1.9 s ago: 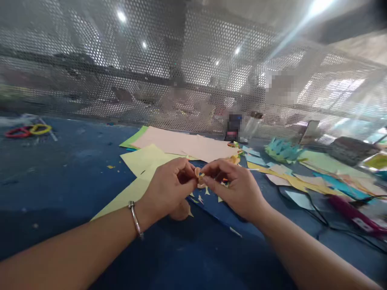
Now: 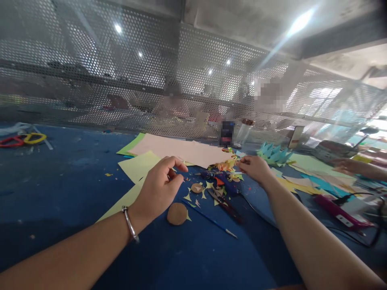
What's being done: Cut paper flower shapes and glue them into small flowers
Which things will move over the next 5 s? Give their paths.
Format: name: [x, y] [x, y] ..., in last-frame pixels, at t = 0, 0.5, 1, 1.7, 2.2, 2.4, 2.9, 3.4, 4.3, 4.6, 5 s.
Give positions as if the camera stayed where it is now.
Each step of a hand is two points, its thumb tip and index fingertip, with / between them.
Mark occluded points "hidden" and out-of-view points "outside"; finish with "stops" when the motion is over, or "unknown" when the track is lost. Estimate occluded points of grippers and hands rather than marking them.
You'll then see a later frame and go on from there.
pink paper sheet with cut edge: [185, 151] [185, 151] [185, 151] [185, 151] [185, 151] [185, 151] [188, 154] [178, 159] [163, 140] [169, 148] [165, 147]
long pale yellow paper sheet: [130, 198] [125, 204] [131, 208] [127, 214] [125, 217] [125, 219] [127, 231] stops
left hand: [179, 176]/[185, 173] [169, 167]/[175, 160] [156, 173]/[152, 171] [159, 203]/[153, 175] [155, 205]/[153, 177] [163, 196]/[160, 173] [175, 173]/[174, 171] [182, 154]/[196, 161] [166, 151]/[174, 147] [169, 152]/[176, 148] [186, 160]/[187, 156]
right hand: [238, 164]/[240, 169] [249, 165]/[246, 166] [219, 170]/[217, 171] [227, 166]/[226, 167] [225, 164]/[225, 163] [224, 161]/[224, 163] [223, 165]/[219, 165] [211, 164]/[205, 163] [216, 158]/[216, 154] [207, 165]/[207, 169] [211, 162]/[212, 165]

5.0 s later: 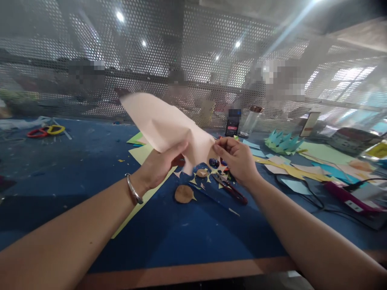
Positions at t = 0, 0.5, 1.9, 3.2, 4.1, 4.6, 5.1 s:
pink paper sheet with cut edge: [168, 129] [118, 105] [154, 121] [175, 125] [178, 133] [173, 128] [170, 133]
large brown cardboard circle: [184, 194] [184, 194] [183, 194] [200, 154] [197, 155] [195, 156] [194, 156]
left hand: [188, 143]/[190, 140] [158, 121]/[164, 123] [174, 132]/[182, 134] unknown
right hand: [214, 146]/[214, 149] [201, 176]/[203, 176] [182, 205]/[185, 187] [210, 149]/[208, 156] [201, 165]/[197, 146] [198, 166]/[198, 148] [196, 167]/[196, 148]

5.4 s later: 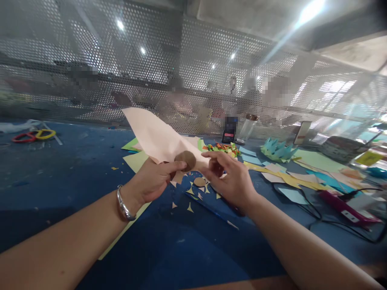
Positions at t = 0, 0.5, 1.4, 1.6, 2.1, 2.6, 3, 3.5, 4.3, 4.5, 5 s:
pink paper sheet with cut edge: [162, 141] [167, 139] [175, 142] [175, 143] [151, 139] [148, 146] [145, 149] [153, 150] [160, 155] [159, 154] [157, 146]
large brown cardboard circle: [185, 161] [189, 161] [194, 163] [193, 166] [176, 155] [174, 152] [174, 151] [179, 154] [186, 156] stops
dark red-handled snips: [238, 211] [238, 211] [238, 211] [238, 211] [238, 211] [215, 179] [201, 173] [196, 160] [195, 149] stops
left hand: [192, 162]/[189, 154] [193, 161]/[190, 145] [201, 164]/[195, 147] [199, 165]/[195, 151] [182, 155]/[177, 154] [182, 154]/[178, 150] [180, 153]/[176, 150] [184, 155]/[181, 154] [189, 158]/[187, 152] [191, 157]/[185, 150] [190, 155]/[187, 152]
right hand: [202, 168]/[202, 157] [208, 157]/[205, 163] [205, 160]/[202, 155] [201, 162]/[200, 159] [217, 180]/[224, 184] [216, 186]/[220, 190] [200, 184]/[206, 185] [199, 169]/[197, 169] [201, 160]/[196, 163] [202, 160]/[198, 165] [203, 160]/[200, 168]

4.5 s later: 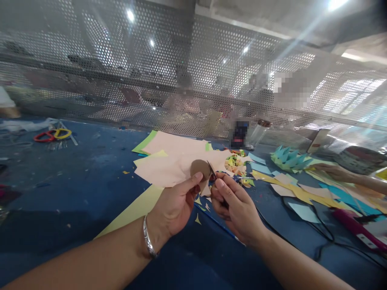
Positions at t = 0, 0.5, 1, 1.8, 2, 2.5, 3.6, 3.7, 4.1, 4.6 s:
pink paper sheet with cut edge: [172, 168] [172, 161] [174, 157] [167, 147] [166, 145] [173, 152] [184, 157] [184, 156] [184, 159] [180, 159]
large brown cardboard circle: [200, 170] [200, 170] [199, 169] [194, 165] [194, 166] [195, 165] [204, 173] [204, 173] [205, 175] [207, 176]
dark red-handled snips: [216, 177] [216, 178] [218, 179] [217, 179] [218, 180] [219, 182] [222, 179] stops
left hand: [204, 174]/[199, 165] [204, 171]/[200, 169] [202, 172]/[200, 173] [200, 165]/[197, 163] [199, 166]/[199, 164] [199, 167]/[194, 167] [210, 175]/[208, 171] stops
right hand: [216, 179]/[211, 181] [217, 179]/[213, 185] [217, 180]/[214, 185] [220, 180]/[213, 185] [220, 180]/[214, 186] [222, 179]/[214, 187] [226, 180]/[227, 192] [225, 180]/[225, 189] [226, 177]/[224, 189] [226, 179]/[222, 187]

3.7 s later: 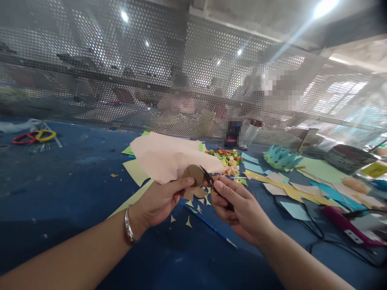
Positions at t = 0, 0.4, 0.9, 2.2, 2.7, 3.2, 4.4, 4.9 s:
pink paper sheet with cut edge: [172, 158] [172, 161] [168, 162] hidden [182, 148] [187, 146] [205, 144] [214, 147]
large brown cardboard circle: [193, 175] [194, 177] [196, 178] hidden [190, 180] [190, 183] stops
right hand: [215, 182]/[214, 192] [215, 180]/[213, 192] [214, 181]/[212, 189] [214, 182]/[214, 195] [209, 182]/[212, 198] [210, 186]/[213, 200] [212, 187]/[221, 201] [213, 187]/[222, 200]

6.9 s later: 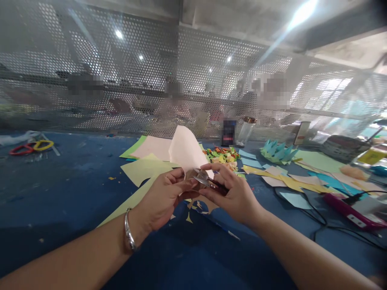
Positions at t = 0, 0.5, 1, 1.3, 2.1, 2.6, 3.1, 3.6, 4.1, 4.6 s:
pink paper sheet with cut edge: [187, 153] [186, 150] [189, 147] [188, 141] [184, 146] [186, 145] [200, 144] [200, 144] [192, 150] [194, 152]
large brown cardboard circle: [193, 179] [194, 175] [197, 176] [190, 172] [193, 175] [196, 179] [197, 179] [194, 176] [183, 168] [185, 171]
dark red-handled snips: [212, 182] [216, 169] [212, 166] [210, 171] [212, 171] [219, 174] [219, 171] [217, 172] [207, 173] [207, 173]
left hand: [203, 181]/[203, 176] [201, 176]/[200, 171] [202, 176]/[201, 173] [197, 172]/[197, 168] [199, 174]/[197, 168] [202, 178]/[202, 172] [203, 178]/[196, 168] [208, 179]/[211, 174] [195, 168]/[195, 169] [197, 170]/[196, 169]
right hand: [201, 191]/[201, 172] [214, 173]/[210, 172] [214, 171]/[211, 177] [212, 173]/[212, 183] [214, 171]/[220, 189] [208, 178]/[210, 178] [205, 182]/[210, 177] [205, 181]/[208, 179] [210, 171]/[208, 191] [207, 175]/[210, 189]

